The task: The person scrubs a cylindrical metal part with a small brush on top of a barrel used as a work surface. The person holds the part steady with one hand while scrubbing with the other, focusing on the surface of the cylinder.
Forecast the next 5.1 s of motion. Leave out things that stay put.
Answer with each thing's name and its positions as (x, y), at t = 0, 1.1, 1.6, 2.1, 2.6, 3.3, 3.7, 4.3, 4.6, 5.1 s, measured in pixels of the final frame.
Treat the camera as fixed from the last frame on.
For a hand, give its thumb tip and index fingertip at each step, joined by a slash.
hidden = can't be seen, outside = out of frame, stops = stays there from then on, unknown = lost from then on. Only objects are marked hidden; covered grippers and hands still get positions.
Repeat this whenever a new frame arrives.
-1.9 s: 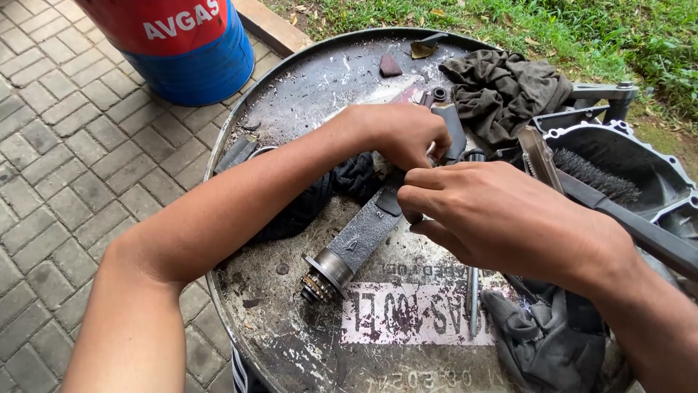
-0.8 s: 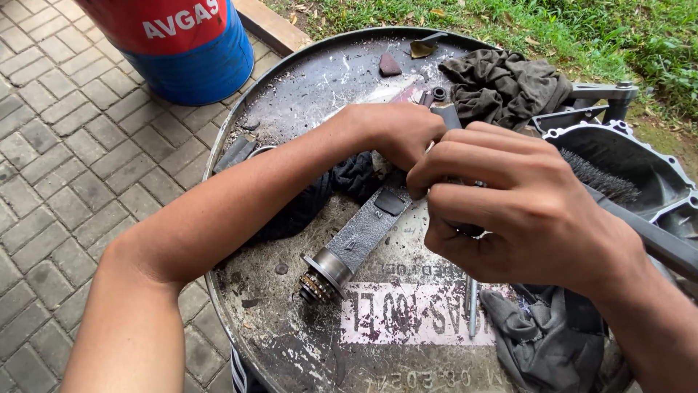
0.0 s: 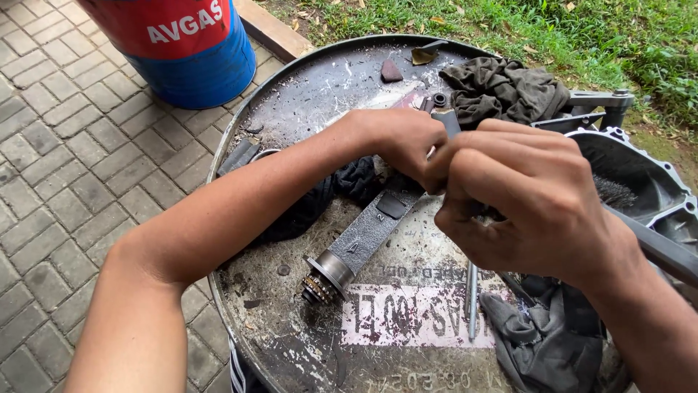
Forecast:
small dark piece of sandpaper: (480, 213) (455, 195) (435, 210) (431, 216) (428, 221) (428, 222) (408, 213) (450, 216) hidden hidden
left hand: (445, 184)/(415, 165) (439, 194)/(426, 168) (435, 176)/(417, 159) (434, 177)/(420, 165) (430, 171)/(413, 163) (432, 170)/(417, 164) (430, 170)/(422, 167) (444, 189)/(418, 163) (439, 192)/(427, 171) (431, 183)/(414, 160)
right hand: (456, 179)/(465, 199) (500, 183)/(510, 231) (445, 194)/(453, 212) (407, 225)/(415, 214) (403, 212)/(434, 216) (398, 214)/(432, 220) (395, 234)/(411, 213) (476, 168)/(457, 206) (478, 201)/(495, 241) (424, 187)/(407, 193)

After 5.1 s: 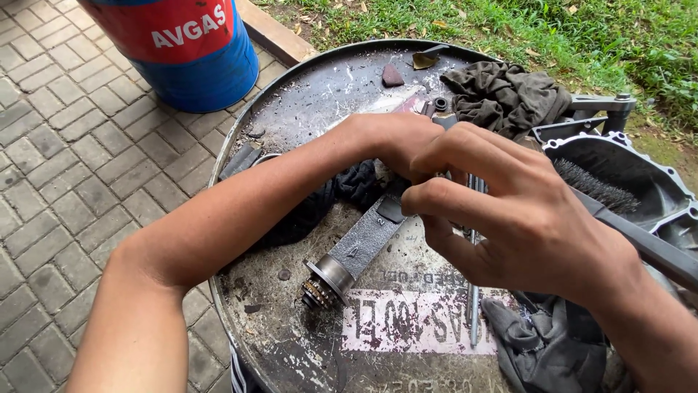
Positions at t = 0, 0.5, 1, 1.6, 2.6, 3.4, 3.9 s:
left hand: (432, 187)/(415, 163) (425, 182)/(416, 166) (426, 175)/(426, 172) stops
right hand: (424, 193)/(407, 200) (428, 179)/(409, 189) (421, 219)/(428, 224) (438, 255)/(406, 209) (427, 285)/(405, 213) (418, 276)/(403, 208) (415, 278)/(403, 210)

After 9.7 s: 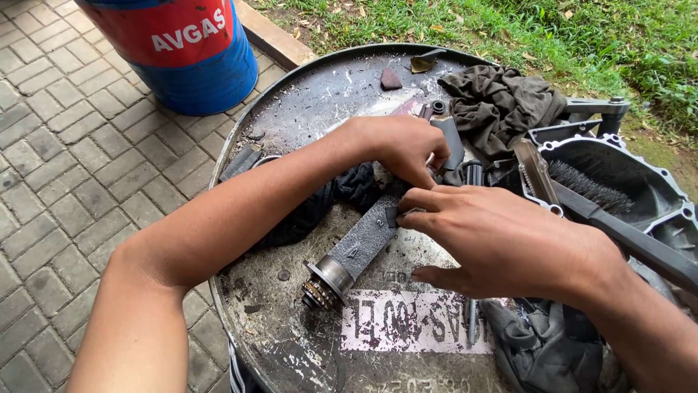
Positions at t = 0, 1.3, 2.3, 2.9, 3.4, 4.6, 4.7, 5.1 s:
right hand: (411, 282)/(404, 228) (418, 281)/(402, 216) (414, 282)/(406, 222) (417, 280)/(399, 215) (416, 283)/(399, 214) (420, 288)/(403, 222) (418, 287)/(409, 228) (420, 288)/(403, 222)

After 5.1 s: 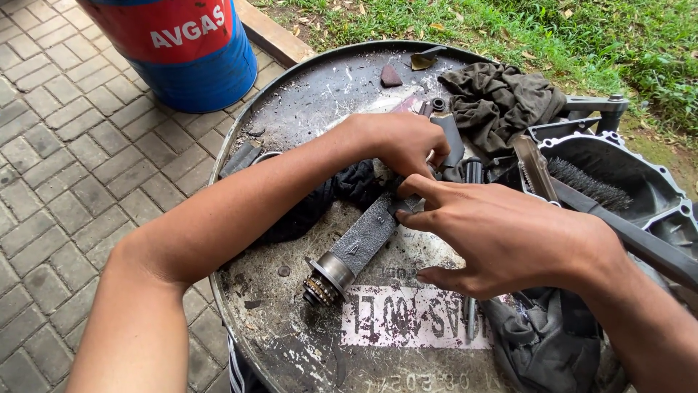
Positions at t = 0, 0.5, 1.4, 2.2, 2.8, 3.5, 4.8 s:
small dark piece of sandpaper: (404, 204) (402, 200) (393, 205) (391, 201) (390, 208) (387, 204) (386, 202)
right hand: (420, 283)/(403, 218) (414, 276)/(396, 208) (415, 282)/(392, 209) (418, 294)/(382, 204) (419, 285)/(387, 216) (418, 291)/(381, 210) (418, 290)/(381, 207)

